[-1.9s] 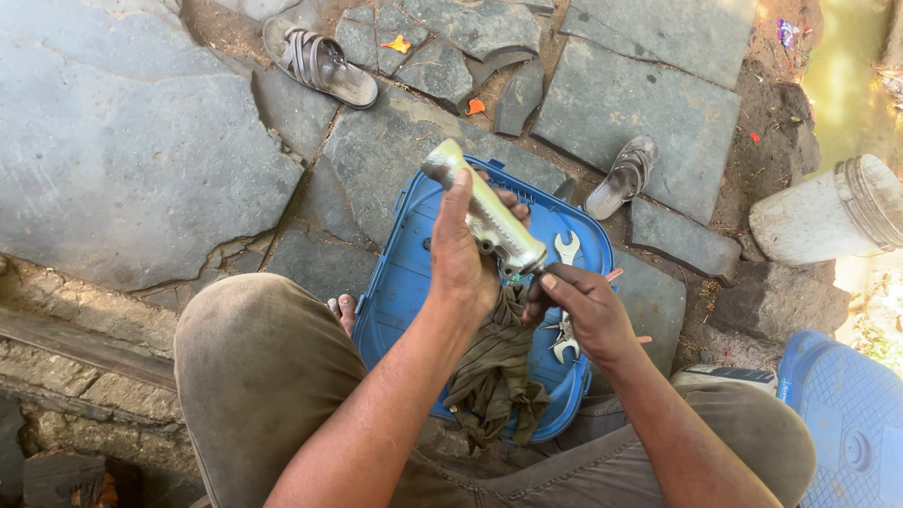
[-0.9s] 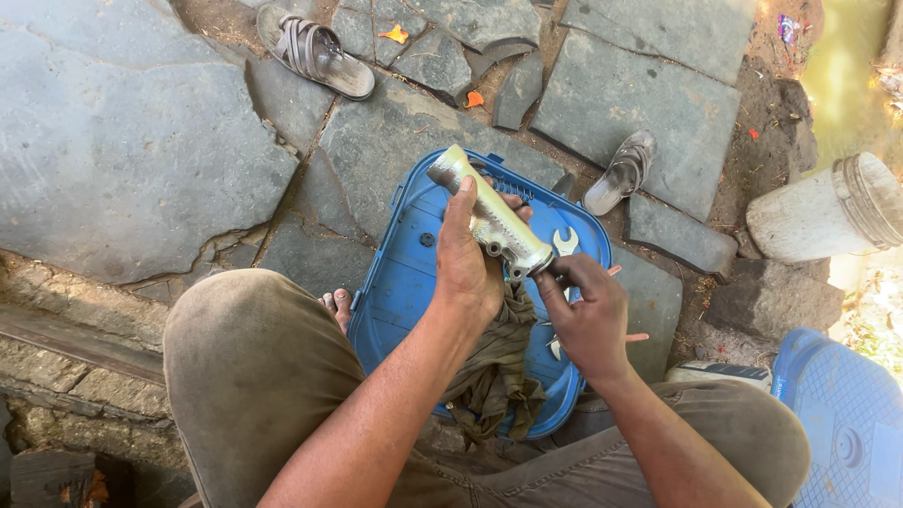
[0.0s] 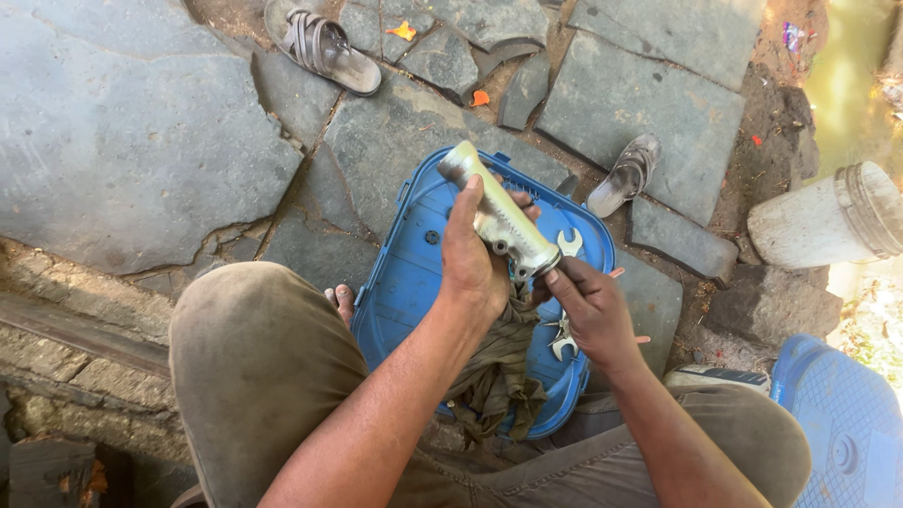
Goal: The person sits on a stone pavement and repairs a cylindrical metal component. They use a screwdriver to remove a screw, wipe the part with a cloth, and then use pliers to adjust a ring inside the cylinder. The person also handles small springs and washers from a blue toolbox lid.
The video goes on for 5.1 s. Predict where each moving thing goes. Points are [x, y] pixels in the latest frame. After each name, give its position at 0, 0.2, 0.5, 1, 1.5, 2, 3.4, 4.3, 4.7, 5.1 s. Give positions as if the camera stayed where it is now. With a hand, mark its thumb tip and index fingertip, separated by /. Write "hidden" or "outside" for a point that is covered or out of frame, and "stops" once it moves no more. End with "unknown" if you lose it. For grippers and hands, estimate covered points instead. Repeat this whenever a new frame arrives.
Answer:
silver metal cylinder housing: [499, 213] [500, 209] [506, 223] [517, 232] [500, 214] [584, 273] [544, 315] [544, 315] [573, 362] [572, 380]
left hand: [472, 180]/[498, 182] [472, 181]/[498, 181] [485, 199]/[513, 206] [494, 206]/[528, 220] [488, 201]/[509, 206] [582, 279]/[584, 230] [594, 334]/[583, 308] [613, 334]/[593, 310] [619, 383]/[607, 365] [622, 408]/[607, 385]
right hand: [549, 270]/[535, 279] [553, 273]/[544, 278] [545, 282]/[555, 281] [530, 290]/[565, 257] [576, 252]/[545, 248] [628, 238]/[564, 234] [520, 289]/[500, 288] [498, 305]/[480, 294] [580, 253]/[511, 259] [582, 275]/[524, 256]

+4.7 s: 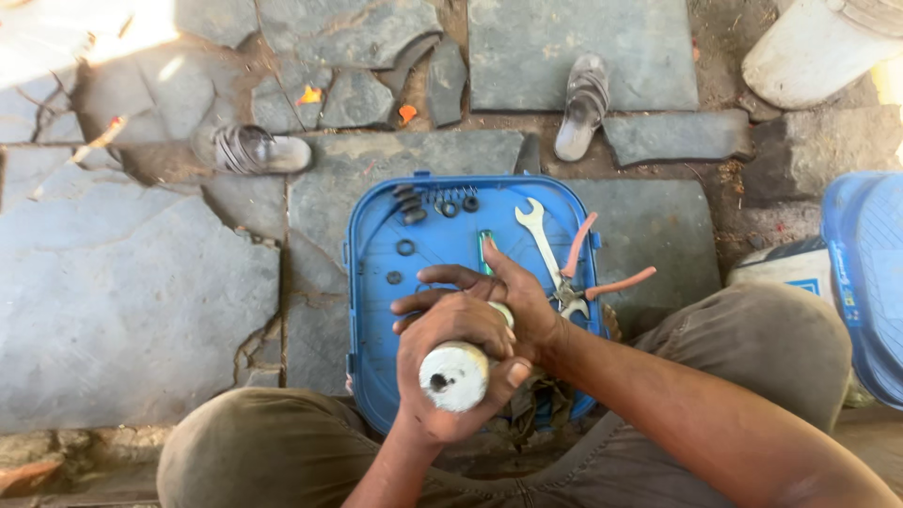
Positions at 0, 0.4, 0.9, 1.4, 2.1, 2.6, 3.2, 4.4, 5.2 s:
silver metal cylinder housing: [463, 360] [448, 384] [470, 375] [500, 339] [484, 337] [486, 318] [478, 311] [473, 317] [488, 315]
left hand: [520, 359]/[496, 349] [512, 388]/[484, 374] [525, 374]/[507, 358] [555, 336]/[533, 330] [543, 341]/[520, 326] [534, 309]/[512, 305] [528, 300]/[508, 297] [521, 312]/[500, 306] [538, 309]/[512, 306]
right hand: [488, 236]/[417, 277] [516, 248]/[443, 263] [524, 269]/[450, 272] [570, 257]/[486, 253] [550, 256]/[473, 258] [541, 256]/[458, 255] [541, 255]/[455, 252] [541, 254]/[461, 244] [543, 261]/[456, 251]

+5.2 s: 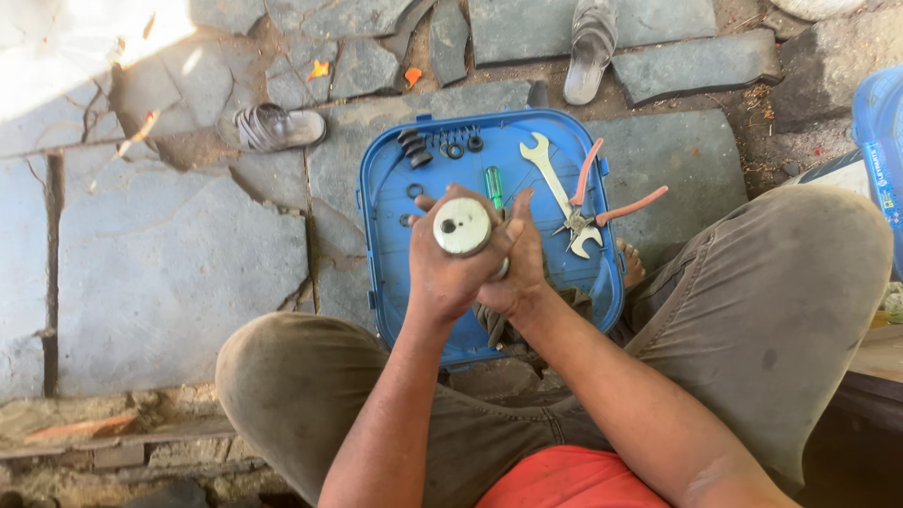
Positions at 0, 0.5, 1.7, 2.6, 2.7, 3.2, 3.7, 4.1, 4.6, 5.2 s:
silver metal cylinder housing: [467, 236] [450, 242] [422, 239] [420, 211] [414, 214] [444, 222] [470, 222] [435, 205] [433, 211] [404, 216]
left hand: [515, 225]/[490, 225] [495, 229]/[474, 228] [431, 198]/[425, 202] [420, 176]/[404, 167] [407, 175]/[397, 171] [435, 175]/[435, 181] [422, 189]/[449, 185] [365, 179]/[406, 170] [360, 183]/[401, 175] [381, 183]/[377, 160]
right hand: [537, 194]/[449, 192] [539, 189]/[461, 187] [538, 185]/[459, 192] [555, 175]/[474, 188] [554, 177]/[470, 189] [543, 191]/[464, 189] [563, 183]/[511, 164] [685, 215]/[602, 135] [578, 173]/[518, 167] [494, 199]/[453, 223]

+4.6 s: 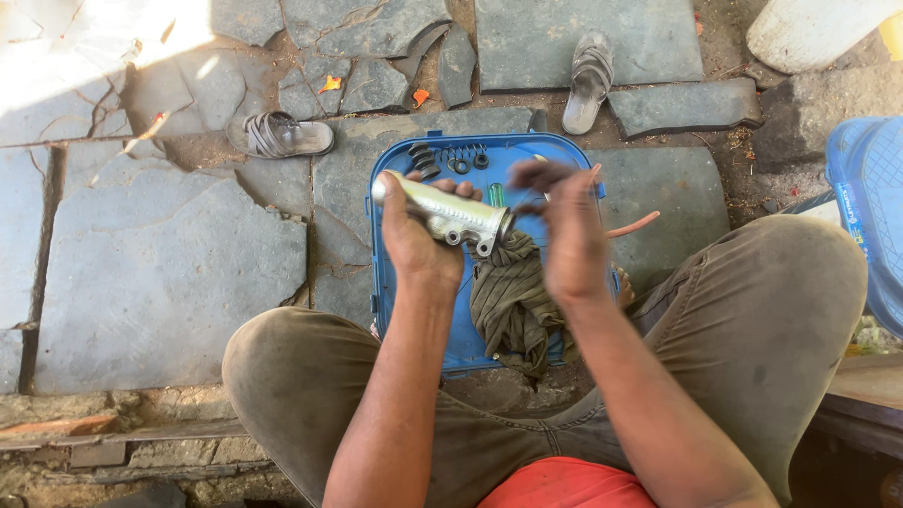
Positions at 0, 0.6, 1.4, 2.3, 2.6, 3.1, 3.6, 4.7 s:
silver metal cylinder housing: [446, 212] [427, 208] [358, 191] [386, 198] [412, 195] [448, 187] [464, 186] [507, 236]
black piston rod: hidden hidden [531, 180] [533, 220] [511, 216] [441, 219] [424, 218] [488, 240]
left hand: [380, 179]/[418, 176] [412, 174]/[405, 156] [269, 194]/[327, 167] [315, 184]/[375, 184] [347, 184]/[401, 180] [386, 186]/[439, 163] [409, 186]/[457, 164] [469, 232]/[518, 217]
right hand: [591, 180]/[532, 173] [499, 209]/[457, 230] [527, 194]/[520, 162] [519, 236]/[524, 213] [514, 234]/[510, 200] [440, 232]/[429, 200] [430, 239]/[433, 184] [475, 281]/[463, 221]

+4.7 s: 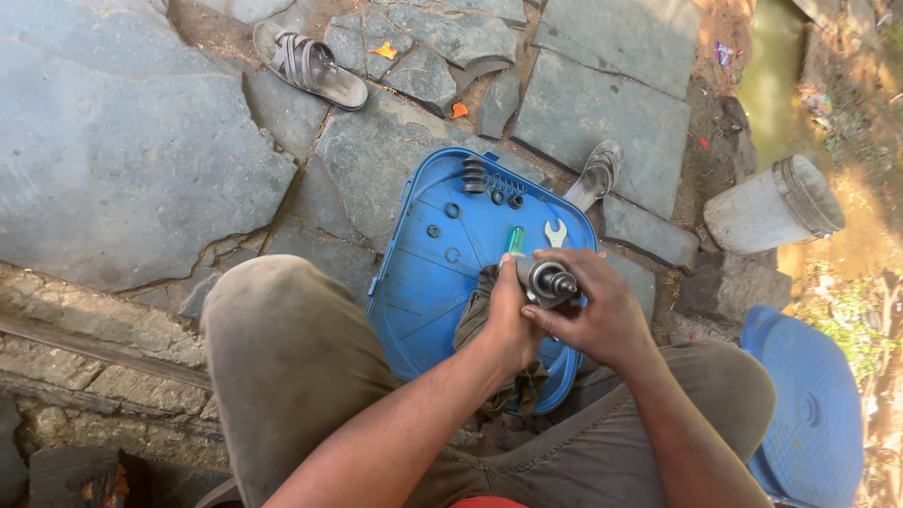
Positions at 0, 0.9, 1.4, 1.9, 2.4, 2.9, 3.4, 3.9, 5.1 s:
silver metal cylinder housing: [536, 277] [516, 314] [542, 302] [542, 371] [561, 382] [538, 377] [565, 341] [557, 340] [584, 310]
left hand: [504, 257]/[552, 264] [497, 285]/[518, 313] [498, 237]/[502, 261] [534, 304]/[534, 326] [528, 300]/[529, 327] [529, 306]/[526, 331] [515, 283]/[495, 299] [512, 282]/[494, 290] [565, 287]/[586, 298]
right hand: [526, 315]/[541, 254] [531, 346]/[529, 286] [537, 333]/[532, 307] [561, 340]/[518, 366] [580, 351]/[532, 382] [537, 386]/[521, 402] [579, 369]/[571, 329] [563, 355]/[568, 327] [587, 273]/[560, 285]

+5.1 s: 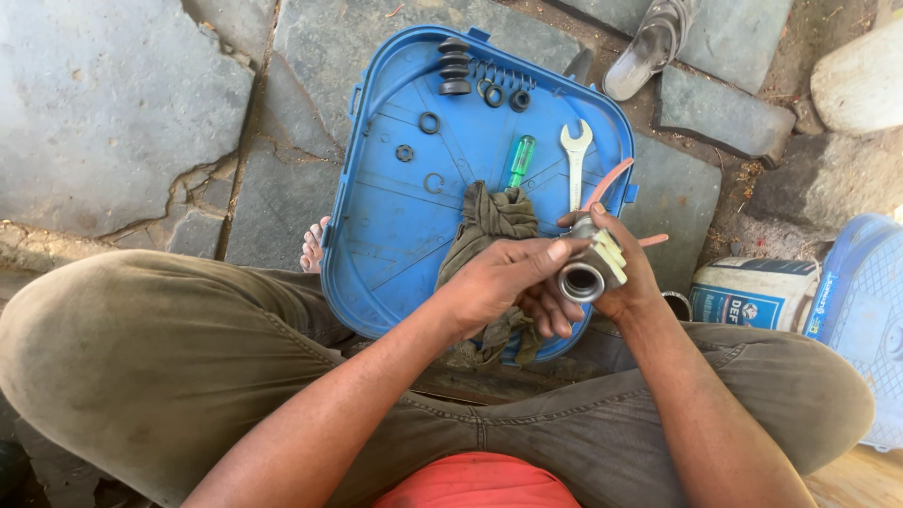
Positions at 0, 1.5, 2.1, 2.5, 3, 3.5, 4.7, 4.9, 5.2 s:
silver metal cylinder housing: [587, 261] [553, 310] [552, 307] [527, 276] [454, 197] [492, 183] [504, 186] [512, 189] [512, 191]
pliers with orange handles: [601, 214] [601, 214] [601, 214] [601, 214] [578, 239] [814, 229] [703, 236] [569, 205] [665, 234]
left hand: [552, 244]/[588, 249] [528, 250]/[546, 266] [519, 249]/[531, 264] [503, 227]/[521, 240] [432, 162]/[463, 165] [443, 162]/[475, 164] [456, 168]/[487, 172] stops
right hand: [600, 208]/[567, 221] [518, 317]/[536, 273] [513, 307]/[535, 274] [526, 291]/[531, 229] [588, 258]/[597, 245] [833, 335]/[817, 304] [615, 292]/[617, 276] [567, 265]/[579, 240] [597, 289]/[600, 274]

